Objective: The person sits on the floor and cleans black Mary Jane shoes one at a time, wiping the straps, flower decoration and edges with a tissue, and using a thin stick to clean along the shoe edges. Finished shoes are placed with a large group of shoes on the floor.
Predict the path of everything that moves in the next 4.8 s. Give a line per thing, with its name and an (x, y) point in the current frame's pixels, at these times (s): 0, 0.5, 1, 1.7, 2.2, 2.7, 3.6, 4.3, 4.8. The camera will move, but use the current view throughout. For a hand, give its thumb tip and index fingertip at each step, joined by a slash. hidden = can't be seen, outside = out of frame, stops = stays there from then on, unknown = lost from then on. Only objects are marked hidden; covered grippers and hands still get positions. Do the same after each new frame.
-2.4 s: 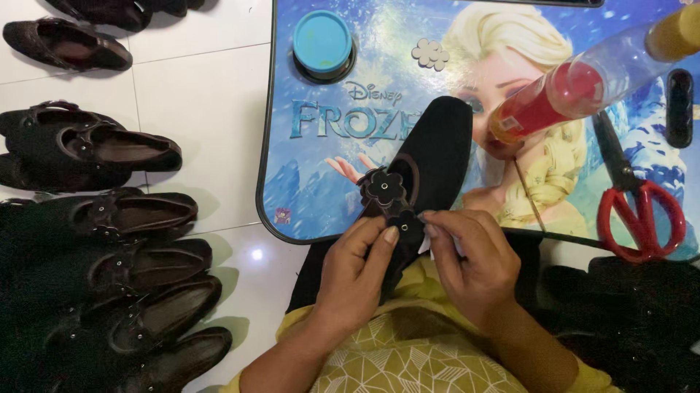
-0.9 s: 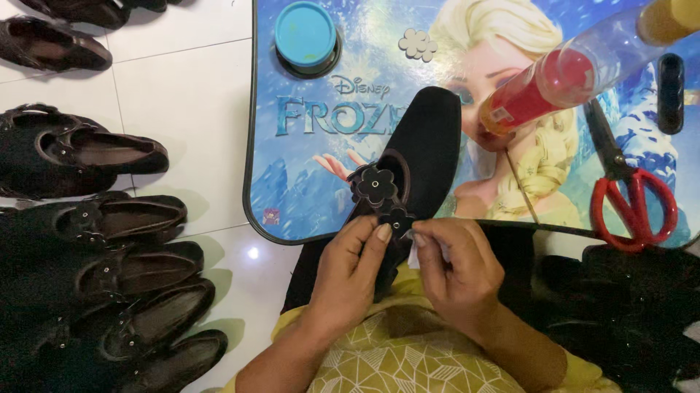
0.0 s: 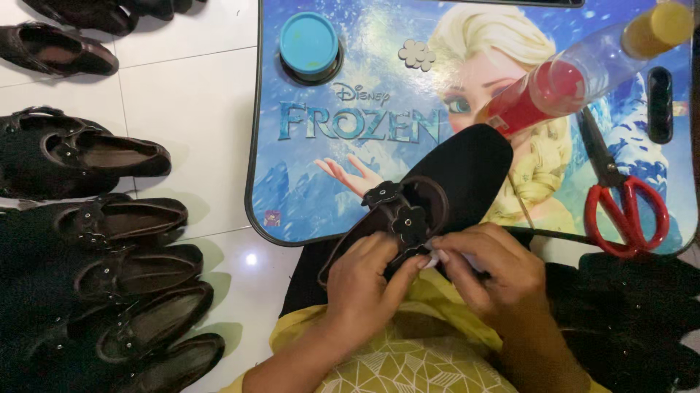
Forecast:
black Mary Jane shoe with flowers: (421, 202) (404, 205) (413, 205) (379, 172) (395, 168) (398, 181) (416, 177) (426, 175) (433, 200)
white tissue: (434, 259) (425, 237) (405, 235) (467, 244) (420, 241) (427, 227) hidden hidden (443, 243)
left hand: (422, 261)/(405, 252) (401, 262)/(389, 255) (405, 258)/(397, 243) (387, 231)/(368, 223) (416, 211)/(416, 169) (335, 249)/(350, 246) (366, 232)/(394, 241) (362, 218)/(399, 224) (385, 254)/(392, 232)
right hand: (444, 251)/(441, 237) (426, 216)/(425, 206) (409, 257)/(404, 244) (479, 246)/(476, 247) (419, 229)/(423, 217) (433, 228)/(434, 216) (410, 216)/(408, 214) (410, 251)/(408, 245) (452, 247)/(448, 233)

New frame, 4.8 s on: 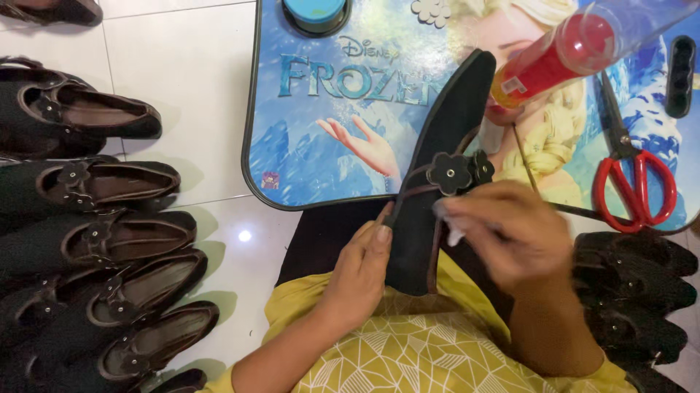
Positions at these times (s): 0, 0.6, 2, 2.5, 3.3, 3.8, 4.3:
black Mary Jane shoe with flowers: (437, 175) (443, 180) (375, 220) (359, 207) (364, 190) (369, 188) (347, 191)
white tissue: (448, 221) (433, 227) (445, 161) (640, 37) (633, 136) hidden hidden
plastic bottle with red label and yellow cap: (585, 46) (585, 46) (585, 46) (583, 69) (615, 93) (610, 82) (591, 49)
left hand: (382, 232)/(390, 212) (389, 246)/(377, 205) (329, 223)/(357, 218) (317, 212)/(353, 206) (306, 238)/(341, 233) (333, 252)/(339, 224) (294, 236)/(364, 234)
right hand: (457, 226)/(454, 209) (437, 247)/(434, 232) (436, 172)/(442, 148) (644, 57)/(664, 32) outside/(677, 89) (680, 82)/(674, 76) (620, 39)/(630, 27)

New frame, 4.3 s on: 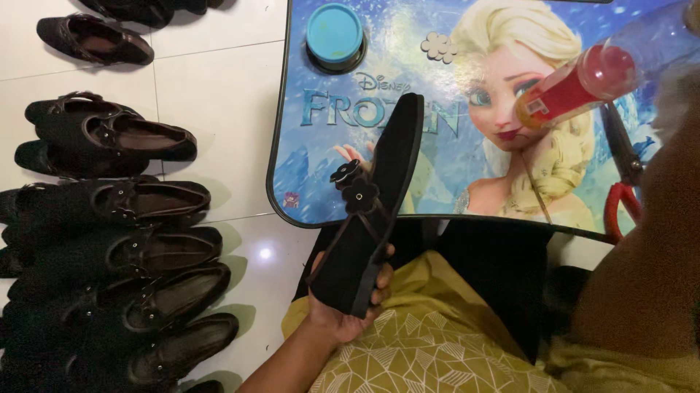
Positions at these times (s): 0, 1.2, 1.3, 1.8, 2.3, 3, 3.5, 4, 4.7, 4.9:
black Mary Jane shoe with flowers: (372, 205) (394, 194) (402, 187) (408, 167) (452, 162) (443, 148) (455, 163) (447, 160) stops
white tissue: hidden (431, 206) (406, 225) (440, 257) (475, 290) (520, 282) (486, 311) (456, 337) (451, 234) (482, 245)
plastic bottle with red label and yellow cap: (607, 72) (613, 59) stops
left hand: (321, 248)/(388, 248) (350, 235)/(403, 235) (356, 232)/(405, 234) (357, 211)/(402, 208) (391, 195)/(428, 187) (431, 215)/(408, 173) (429, 230)/(408, 181) (419, 223)/(402, 177) (421, 231)/(404, 181) (420, 231)/(403, 180)
right hand: (638, 61)/(647, 50) (444, 214)/(438, 200) (425, 236)/(417, 221) (410, 286)/(400, 273) (489, 276)/(485, 271) (516, 271)/(520, 271) (461, 260)/(461, 244) (446, 302)/(437, 287) (460, 242)/(459, 228) (468, 242)/(470, 229)

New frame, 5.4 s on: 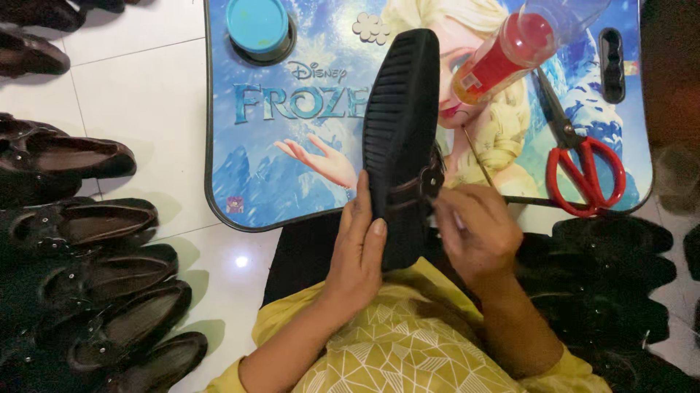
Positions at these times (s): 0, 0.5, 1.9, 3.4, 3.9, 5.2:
black Mary Jane shoe with flowers: (400, 147) (398, 147) (394, 148) (409, 158) (148, 160) outside
white tissue: (446, 213) (433, 254) (421, 229) (456, 78) (429, 149) hidden
left hand: (377, 222)/(358, 176) (375, 223)/(358, 177) (370, 223)/(355, 177) (370, 223)/(367, 178) (189, 218)/(190, 180) (225, 388)/(199, 391)
right hand: (440, 206)/(439, 191) (419, 220)/(416, 205) (411, 228)/(416, 218) (449, 77)/(462, 70) (429, 119)/(434, 115) (363, 110)/(365, 109)

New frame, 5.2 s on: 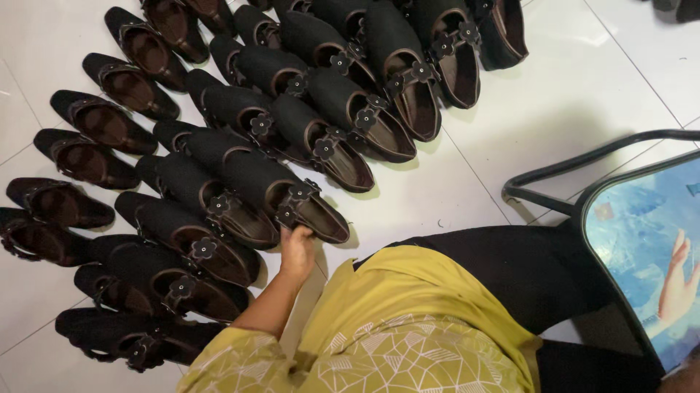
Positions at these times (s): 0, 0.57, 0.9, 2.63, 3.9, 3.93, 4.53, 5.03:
black Mary Jane shoe with flowers: (284, 196) (301, 190) (298, 196) hidden hidden hidden hidden hidden
black Mary Jane shoe with flowers: hidden hidden hidden outside (567, 80) stops
white tissue: hidden hidden hidden hidden (636, 369) (643, 377) (654, 343) outside
left hand: (311, 220)/(301, 199) (326, 212)/(308, 191) (312, 223)/(268, 205) (684, 61)/(676, 21) (626, 216)/(618, 224) (627, 243)/(618, 245) (634, 309)/(611, 302) (624, 302)/(602, 315)
right hand: (666, 282)/(663, 281) (659, 285)/(660, 283) (656, 293)/(659, 291) (571, 318)/(584, 317) (659, 361)/(673, 353) (663, 365)/(675, 357) (679, 341)/outside outside

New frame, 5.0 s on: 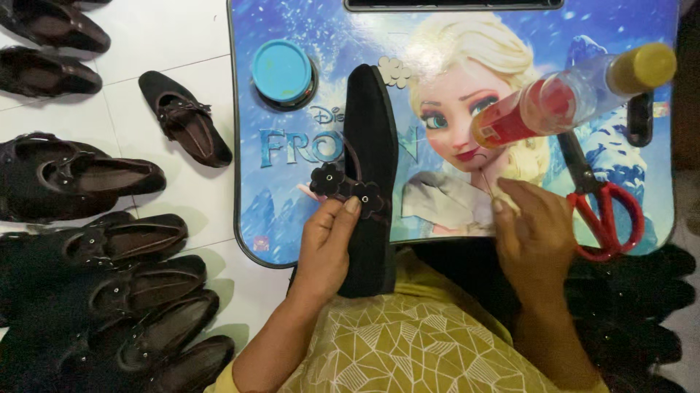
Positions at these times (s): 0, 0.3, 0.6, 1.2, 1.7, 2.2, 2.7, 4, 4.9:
black Mary Jane shoe with flowers: (367, 180) (364, 181) (364, 180) (366, 179) (365, 178) (365, 179) (368, 176) (368, 191) (368, 195)
white tissue: (446, 202) (446, 202) (446, 202) (446, 202) (446, 202) (446, 202) (446, 202) (387, 212) (384, 212)
thin wooden stick: (489, 188) (503, 189) (442, 228) (406, 219) (428, 223) (451, 226) (464, 177) (526, 189) (526, 189)
left hand: (354, 204)/(361, 222) (354, 203)/(362, 220) (354, 205)/(366, 217) (358, 206)/(372, 212) (357, 206)/(372, 198) (338, 211)/(356, 205) (373, 204)/(380, 200) (356, 222)/(353, 218) (353, 219)/(359, 215)
right hand: (495, 197)/(502, 182) (512, 201)/(520, 200) (457, 237)/(460, 228) (429, 231)/(419, 226) (620, 294)/(590, 289) (456, 237)/(460, 225) (477, 187)/(482, 177) (402, 214)/(394, 202) (390, 209)/(385, 200)

